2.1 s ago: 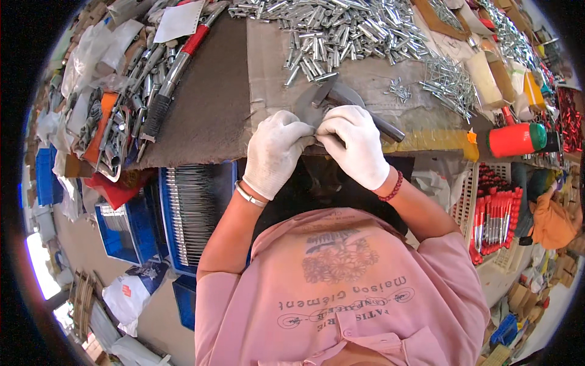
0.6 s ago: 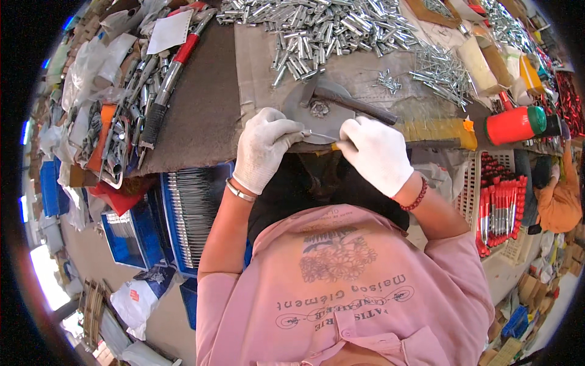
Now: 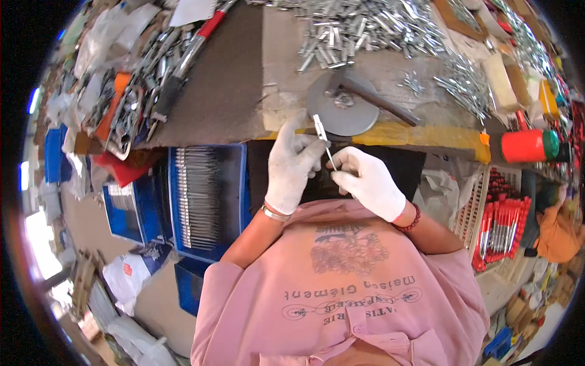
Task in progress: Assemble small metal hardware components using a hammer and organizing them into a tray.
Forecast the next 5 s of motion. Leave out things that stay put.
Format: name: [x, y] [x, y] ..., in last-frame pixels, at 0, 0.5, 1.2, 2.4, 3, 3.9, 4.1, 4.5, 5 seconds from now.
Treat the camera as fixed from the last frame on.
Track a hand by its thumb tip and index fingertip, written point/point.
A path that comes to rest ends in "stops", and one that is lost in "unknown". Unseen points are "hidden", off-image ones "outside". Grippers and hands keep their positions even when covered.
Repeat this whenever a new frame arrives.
metal socket with thin rod attached: [324, 140] [222, 170] hidden hidden hidden hidden hidden hidden hidden
small silver metal socket: hidden hidden hidden [309, 100] [323, 120] [326, 120] [330, 125] stops
thin metal rod: hidden hidden hidden hidden hidden [342, 122] [339, 126] [359, 125] [358, 124]
left hand: [320, 146]/[305, 120] [217, 167]/[205, 163] [189, 160]/[180, 163] [301, 93]/[303, 80] [317, 126]/[322, 118] [322, 125]/[321, 119] [323, 128]/[324, 123] stops
right hand: [334, 177]/[332, 169] [372, 125]/[362, 99] [373, 129]/[364, 106] [468, 109]/[467, 105] [394, 115]/[389, 105] [357, 125]/[356, 124] [352, 127]/[350, 126] [422, 101]/[421, 99] [405, 94]/[406, 92]

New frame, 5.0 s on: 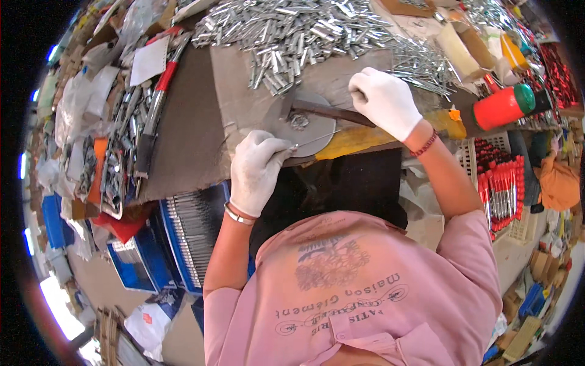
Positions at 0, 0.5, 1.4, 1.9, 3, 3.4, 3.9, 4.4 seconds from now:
hammer with dark handle: [322, 110] [322, 110] [320, 131] [316, 109] stops
small silver metal socket: [291, 148] [290, 148] [290, 148] [290, 148] [221, 173] [184, 228] hidden hidden
thin metal rod: [316, 139] [298, 146] [311, 141] [313, 141] [251, 195] hidden hidden hidden
left hand: [287, 154]/[286, 149] [289, 156]/[285, 150] [285, 155]/[283, 149] [285, 157]/[282, 150] [232, 186]/[215, 174] [188, 219]/[182, 222] [180, 213]/[174, 218] [246, 104]/[245, 95]
right hand: [357, 94]/[356, 92] [305, 142]/[302, 138] [354, 151]/[334, 130] [336, 142]/[331, 129] [324, 156]/[306, 129] [327, 134]/[312, 115] [330, 140]/[315, 122] [319, 154]/[305, 142]

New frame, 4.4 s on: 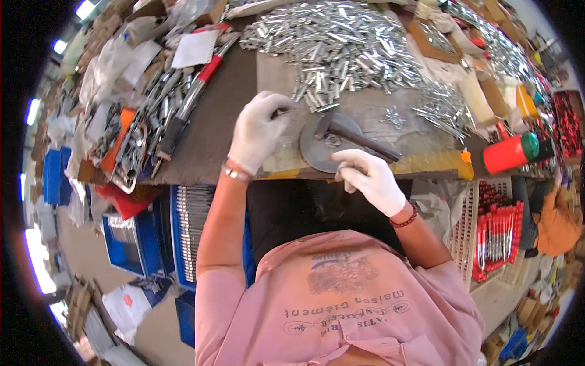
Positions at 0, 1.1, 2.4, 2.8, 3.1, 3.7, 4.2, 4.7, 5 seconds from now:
thin metal rod: hidden hidden [337, 158] [331, 158] [328, 160] [342, 157] [336, 159] [321, 161] [329, 160]
left hand: [286, 114]/[288, 106] [293, 132]/[293, 110] [314, 162]/[313, 157] [313, 163]/[312, 157] [313, 165]/[313, 158] [312, 165]/[312, 159] [314, 167]/[312, 163] [314, 166]/[313, 160] [322, 161]/[321, 156]
right hand: [344, 173]/[333, 160] [446, 130]/[448, 129] [353, 157]/[353, 157] [349, 162]/[346, 159] [346, 162]/[342, 161] [388, 120]/[387, 120] [343, 141]/[334, 136] [329, 154]/[309, 136] [333, 154]/[307, 139]

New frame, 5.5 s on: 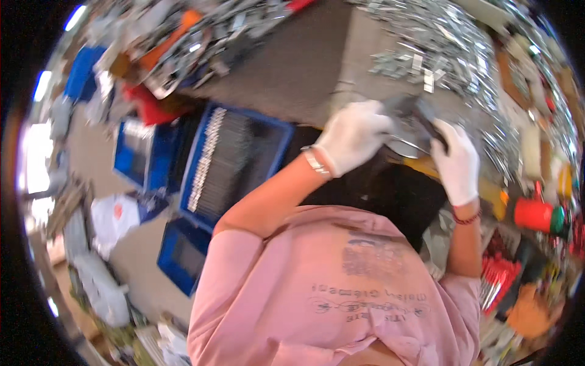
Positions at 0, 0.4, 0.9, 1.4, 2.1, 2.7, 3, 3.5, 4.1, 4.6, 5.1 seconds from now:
hammer with dark handle: [428, 124] [427, 140] [422, 125] [414, 143] [421, 125] [426, 129] stops
small silver metal socket: [388, 136] [388, 135] [387, 137] [385, 135] [384, 137] [386, 135] [369, 135] [230, 140] hidden hidden hidden
thin metal rod: [409, 145] [407, 145] [408, 143] [399, 142] [397, 144] [388, 165] [373, 171] [252, 157] hidden hidden hidden
handful of silver metal sockets: hidden hidden hidden hidden hidden hidden hidden hidden hidden [381, 59] [375, 74]
left hand: [386, 138]/[385, 136] [379, 138]/[382, 133] [379, 139]/[382, 134] [378, 139]/[380, 133] [377, 139]/[380, 132] [371, 148]/[375, 123] [370, 153]/[360, 123] [238, 144]/[225, 138] [207, 132]/[197, 133] [384, 73]/[374, 51] [376, 78]/[374, 72]
right hand: [439, 142]/[439, 122] [434, 171]/[433, 145] [433, 154]/[433, 127] [426, 178]/[428, 149] [415, 164]/[419, 150] [389, 185]/[389, 173] [370, 189]/[374, 173] [416, 153]/[412, 128] [411, 158]/[407, 135] [396, 159]/[391, 141] [396, 171]/[395, 152]

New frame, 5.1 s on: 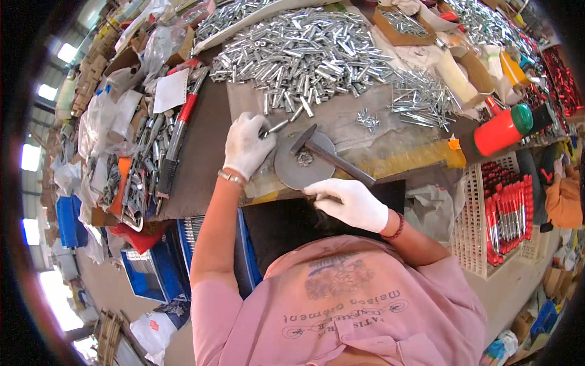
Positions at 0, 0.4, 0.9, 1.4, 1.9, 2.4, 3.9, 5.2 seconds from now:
hammer with dark handle: [329, 157] [329, 157] [329, 157] [329, 157] [329, 157] [329, 157] [329, 157] [317, 141]
small silver metal socket: [276, 128] [269, 145] [260, 151] [306, 179] [295, 176] [294, 183] [297, 185] [301, 182]
handful of silver metal sockets: [263, 134] [260, 140] [255, 148] [250, 157] stops
left hand: [269, 135]/[264, 131] [261, 150]/[257, 149] [260, 160]/[258, 153] [303, 187]/[300, 185] [295, 180]/[292, 176] [293, 189]/[291, 183] [293, 191]/[292, 186] [297, 189]/[293, 186]
right hand: [319, 204]/[308, 190] [383, 186]/[377, 170] [414, 117]/[413, 119] [326, 174]/[323, 169] [333, 171]/[334, 171] [334, 177]/[331, 177] [369, 133]/[370, 130] [334, 164]/[324, 151]

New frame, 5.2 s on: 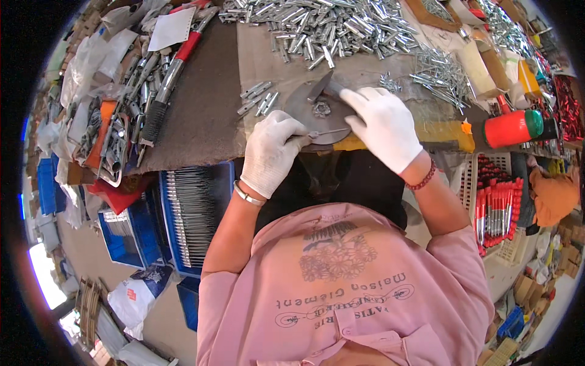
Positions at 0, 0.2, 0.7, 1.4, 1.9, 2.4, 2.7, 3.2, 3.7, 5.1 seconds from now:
hammer with dark handle: [336, 93] [346, 100] [343, 120] [335, 102] stops
small silver metal socket: [311, 135] [307, 133] [308, 132] [307, 137] [304, 136] [208, 172] [185, 205] hidden hidden hidden
thin metal rod: [332, 132] [333, 130] [327, 129] [328, 136] [318, 163] [237, 189] hidden hidden hidden hidden
small silver metal socket: hidden hidden hidden hidden hidden hidden hidden hidden [266, 108] [302, 132]
left hand: [305, 142]/[301, 138] [303, 140]/[300, 136] [304, 140]/[301, 133] [301, 144]/[300, 136] [300, 155]/[288, 128] [219, 183]/[202, 174] [191, 199]/[181, 201] [163, 190]/[157, 193] [266, 110]/[264, 102] [300, 136]/[298, 130]
right hand: [350, 120]/[343, 105] [364, 119]/[357, 97] [371, 142]/[353, 124] [347, 145]/[349, 134] [325, 182]/[321, 176] [344, 142]/[328, 112] [346, 131]/[335, 110] [341, 144]/[326, 123] [341, 165]/[333, 157] [346, 134]/[346, 134]

